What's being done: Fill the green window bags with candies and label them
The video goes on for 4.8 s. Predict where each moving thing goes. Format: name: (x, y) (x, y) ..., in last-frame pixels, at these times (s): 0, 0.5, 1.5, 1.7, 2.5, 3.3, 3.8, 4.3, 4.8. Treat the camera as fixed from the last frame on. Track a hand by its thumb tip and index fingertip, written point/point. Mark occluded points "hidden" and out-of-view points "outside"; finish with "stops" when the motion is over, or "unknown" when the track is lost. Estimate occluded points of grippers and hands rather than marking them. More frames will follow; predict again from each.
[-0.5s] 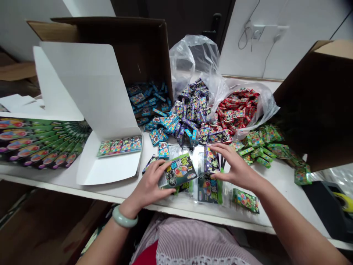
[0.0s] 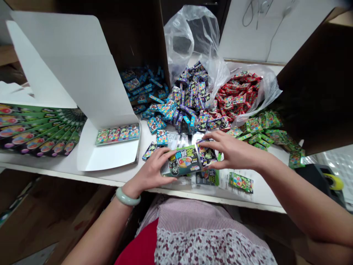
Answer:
green window bag: (181, 163) (183, 166) (177, 162) (171, 162) (169, 156) (182, 162) (185, 166) (188, 166) (192, 170)
purple candy box: (206, 155) (205, 162) hidden hidden hidden hidden hidden hidden hidden
blue candy box: (192, 122) (192, 122) (192, 122) (192, 122) (205, 144) (207, 154) (209, 160) (207, 162) (203, 148)
left hand: (176, 178)/(178, 151) (180, 181)/(181, 154) (174, 177)/(172, 153) (170, 175)/(166, 151) (167, 170)/(163, 147) (178, 177)/(179, 150) (181, 181)/(183, 154) (183, 184)/(184, 155) (190, 163)/(188, 151)
right hand: (209, 167)/(197, 147) (204, 176)/(194, 151) (190, 161)/(188, 155) (203, 136)/(201, 132) (209, 148)/(203, 142) (211, 170)/(200, 149) (213, 172)/(199, 155) (208, 177)/(193, 150) (204, 156)/(201, 148)

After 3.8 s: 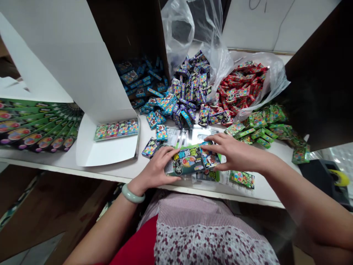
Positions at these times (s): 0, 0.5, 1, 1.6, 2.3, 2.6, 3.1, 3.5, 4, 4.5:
green window bag: (185, 161) (188, 161) (191, 166) (187, 173) (181, 178) (179, 180) (184, 178) (189, 172) (191, 173) (188, 177)
blue candy box: (210, 155) (208, 158) (203, 144) (190, 146) (180, 153) (176, 157) (184, 154) hidden hidden hidden
left hand: (180, 177)/(182, 149) (182, 179)/(183, 151) (189, 159)/(188, 146) (183, 167)/(178, 144) (176, 149)/(175, 150) (175, 153)/(173, 158) (178, 159)/(178, 156) (180, 151)/(180, 148) (183, 151)/(182, 149) (185, 152)/(186, 153)
right hand: (214, 168)/(199, 151) (208, 173)/(193, 145) (205, 151)/(201, 143) (201, 155)/(203, 147) (188, 151)/(191, 150) (188, 154)/(191, 158) (195, 161)/(190, 157) (235, 149)/(234, 149) (239, 153)/(240, 156) (190, 148)/(194, 151)

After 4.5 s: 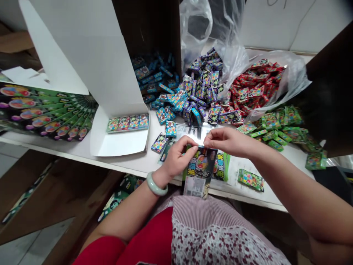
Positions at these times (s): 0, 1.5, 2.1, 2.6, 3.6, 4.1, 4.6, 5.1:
green window bag: (199, 172) (123, 121) (131, 118) stops
white sticker sheet: (247, 172) (247, 172) (247, 172) (251, 170) (251, 154) (248, 162) (249, 159) (248, 163)
left hand: (197, 147)/(197, 149) (136, 130)/(143, 122) (238, 162)/(241, 155) (238, 159)/(240, 154) (244, 144)/(241, 133) (237, 143)/(237, 141) (238, 147)/(236, 146) (237, 149)/(237, 149)
right hand: (203, 144)/(206, 148) (210, 165)/(206, 166) (267, 176)/(266, 170) (270, 172)/(268, 164) (276, 154)/(273, 146) (277, 153)/(270, 153) (275, 158)/(276, 159) (266, 161)/(267, 158)

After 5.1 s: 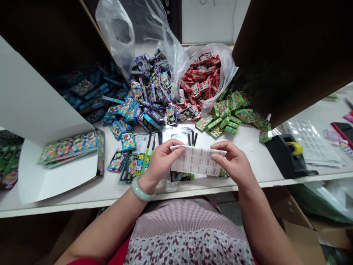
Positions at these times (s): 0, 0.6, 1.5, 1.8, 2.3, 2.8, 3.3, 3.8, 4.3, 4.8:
white sticker sheet: (197, 160) (193, 163) (193, 165) (190, 164) (191, 162) (195, 169) (194, 161) (202, 154) (211, 159) (203, 169)
green candy box: (223, 173) (223, 173) (223, 173) (223, 173) (223, 173) (223, 173) (222, 170) (231, 160) (215, 169) (213, 173)
left hand: (184, 149)/(184, 150) (183, 151)/(183, 155) (182, 152)/(179, 155) (180, 152)/(179, 152) (182, 153)/(179, 151) (185, 155)/(183, 150) (187, 151)/(183, 147) (193, 145)/(190, 140) (202, 150)/(207, 142) (174, 173)/(170, 153)
right hand: (210, 154)/(211, 151) (203, 155)/(208, 158) (203, 156)/(207, 160) (201, 156)/(205, 161) (201, 155)/(207, 157) (204, 156)/(208, 161) (227, 171)/(224, 165) (236, 168)/(235, 156) (222, 177)/(215, 166) (183, 148)/(179, 137)

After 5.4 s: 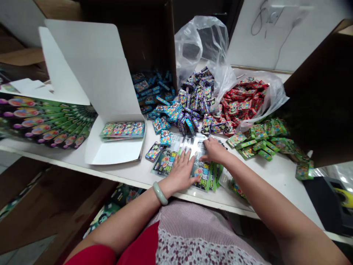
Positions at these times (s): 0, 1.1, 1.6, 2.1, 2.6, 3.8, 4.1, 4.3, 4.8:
green window bag: (202, 169) (204, 154) (192, 153) (190, 174) (195, 180) (195, 184) (192, 186) (193, 187) (197, 183)
left hand: (200, 179)/(196, 156) (194, 155)/(198, 142) (187, 149)/(191, 146) (186, 148)/(186, 143) (188, 157)/(184, 143) (194, 154)/(193, 154) (190, 157)/(188, 161) (189, 163)/(189, 164) (193, 160)/(191, 158)
right hand: (200, 159)/(203, 145) (212, 145)/(203, 148) (193, 161)/(193, 149) (195, 175)/(198, 174) (204, 189)/(203, 171) (206, 157)/(208, 155) (204, 162)/(205, 164) (207, 168)/(205, 166) (206, 165)/(204, 164)

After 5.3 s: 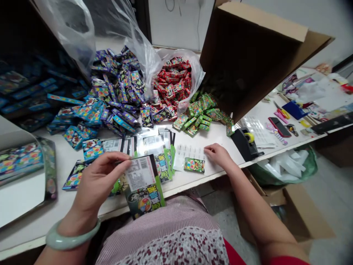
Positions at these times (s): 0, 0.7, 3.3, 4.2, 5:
green window bag: (144, 185) (143, 189) hidden (136, 169) (132, 168)
green candy box: (204, 127) (204, 127) (217, 131) (168, 152) (165, 147)
right hand: (207, 150)/(206, 150) (207, 149)/(208, 151) (216, 134)/(215, 130) (171, 166)/(162, 143) (168, 164)/(161, 136)

